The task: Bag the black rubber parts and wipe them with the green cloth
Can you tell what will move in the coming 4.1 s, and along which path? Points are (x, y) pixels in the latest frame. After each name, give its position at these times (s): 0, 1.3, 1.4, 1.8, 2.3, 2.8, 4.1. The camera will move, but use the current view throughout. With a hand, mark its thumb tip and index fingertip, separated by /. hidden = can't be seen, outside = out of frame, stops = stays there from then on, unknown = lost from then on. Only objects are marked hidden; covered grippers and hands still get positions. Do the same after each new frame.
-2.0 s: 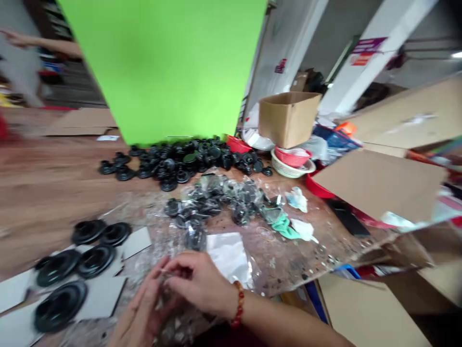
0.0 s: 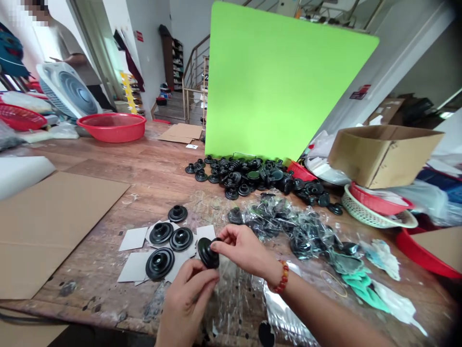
round black rubber part: (209, 253) (227, 299) (227, 299) (225, 316) (251, 320) (313, 239) hidden
clear plastic bag: (222, 301) (235, 330) (237, 330) (229, 308) (256, 325) (319, 232) hidden
left hand: (215, 280)/(222, 279) (228, 275)/(221, 270) (227, 277)/(221, 272) (225, 280)/(224, 284) (248, 322)/(243, 329) (247, 286)/(241, 284) (226, 277)/(225, 278)
right hand: (213, 246)/(219, 247) (241, 297)/(248, 302) (242, 295)/(248, 301) (237, 298)/(242, 302) unknown

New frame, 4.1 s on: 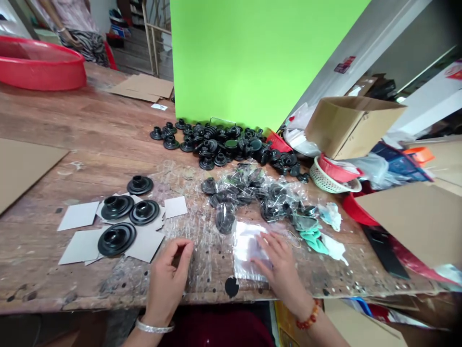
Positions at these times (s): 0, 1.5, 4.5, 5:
clear plastic bag: (250, 251) (179, 284) hidden hidden
left hand: (191, 247)/(191, 247) (170, 245)/(175, 240) unknown
right hand: (255, 254)/(254, 241) (172, 242)/(165, 248) unknown

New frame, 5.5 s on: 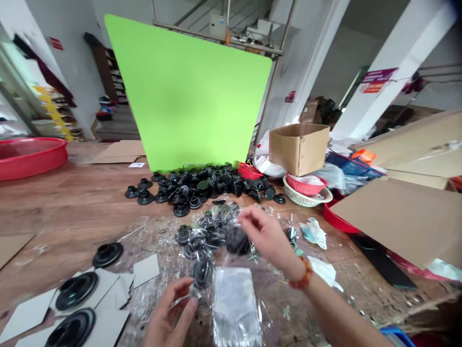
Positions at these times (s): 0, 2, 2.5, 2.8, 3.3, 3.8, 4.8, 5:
round black rubber part: (108, 254) (108, 254) (108, 254) (100, 261) (143, 285) (149, 288) stops
clear plastic bag: hidden hidden (101, 330) (104, 334) (108, 341) outside (145, 333) (127, 333)
left hand: (194, 297)/(192, 283) (177, 318)/(185, 303) (114, 319)/(135, 304) unknown

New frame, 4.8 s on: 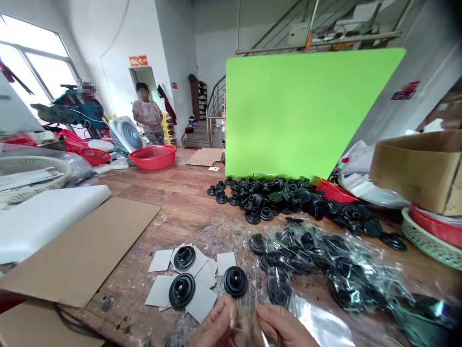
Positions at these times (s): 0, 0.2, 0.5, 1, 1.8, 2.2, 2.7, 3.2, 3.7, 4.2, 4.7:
round black rubber part: (235, 280) (235, 280) (235, 280) (238, 286) (272, 288) (273, 296) (261, 311) (257, 328) (260, 346) outside hidden
clear plastic bag: (245, 326) (240, 317) (211, 304) outside outside outside outside outside (261, 346) outside hidden
right hand: (258, 303)/(273, 343) (235, 274)/(248, 306) (212, 216)/(206, 226) (242, 277)/(231, 275) (277, 282)/(280, 285) (283, 285)/(287, 298) (268, 311)/(263, 304) (265, 310)/(271, 324) (270, 332)/(271, 334) (345, 323)/(349, 331) (391, 263)/(379, 251)

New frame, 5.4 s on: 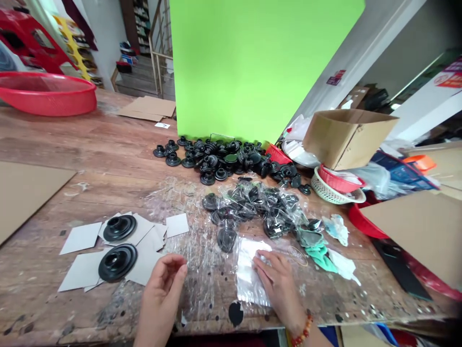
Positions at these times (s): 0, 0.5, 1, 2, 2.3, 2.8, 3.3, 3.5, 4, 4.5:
round black rubber part: (119, 227) (119, 227) (129, 215) (196, 250) (196, 250) (189, 252) (189, 250) (197, 261) (196, 263) (204, 275)
clear plastic bag: (252, 272) (161, 297) (175, 304) (203, 319) (187, 332) (170, 296) (193, 295) (200, 303) (198, 300) (207, 309)
left hand: (189, 266)/(182, 262) (154, 261)/(164, 252) unknown
right hand: (259, 266)/(254, 260) (163, 246)/(151, 248) (132, 218)/(118, 215) (206, 271)/(212, 296) (206, 285)/(216, 302) (201, 251)/(182, 247) (195, 250)/(199, 247) (196, 255)/(202, 257) (205, 279)/(205, 253) (211, 255)/(215, 258)

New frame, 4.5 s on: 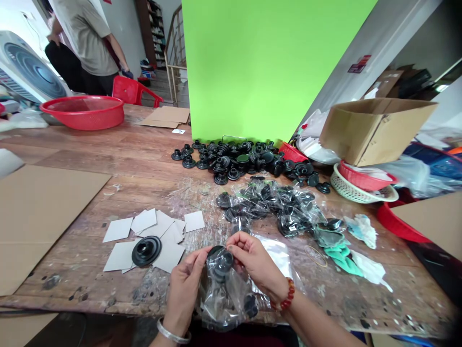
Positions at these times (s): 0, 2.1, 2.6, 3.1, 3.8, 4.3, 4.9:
round black rubber part: (219, 263) (227, 259) (218, 261) (222, 224) (215, 227) stops
clear plastic bag: (222, 292) hidden (214, 278) (223, 228) (213, 230) stops
clear plastic bag: hidden hidden hidden (196, 270) (181, 286) (182, 281) (187, 293)
right hand: (225, 246)/(229, 250) (236, 277)/(239, 277) (231, 278)/(228, 280) (234, 211)/(230, 218) (174, 256)/(184, 273) (170, 226)/(180, 250) (144, 242)/(136, 238)

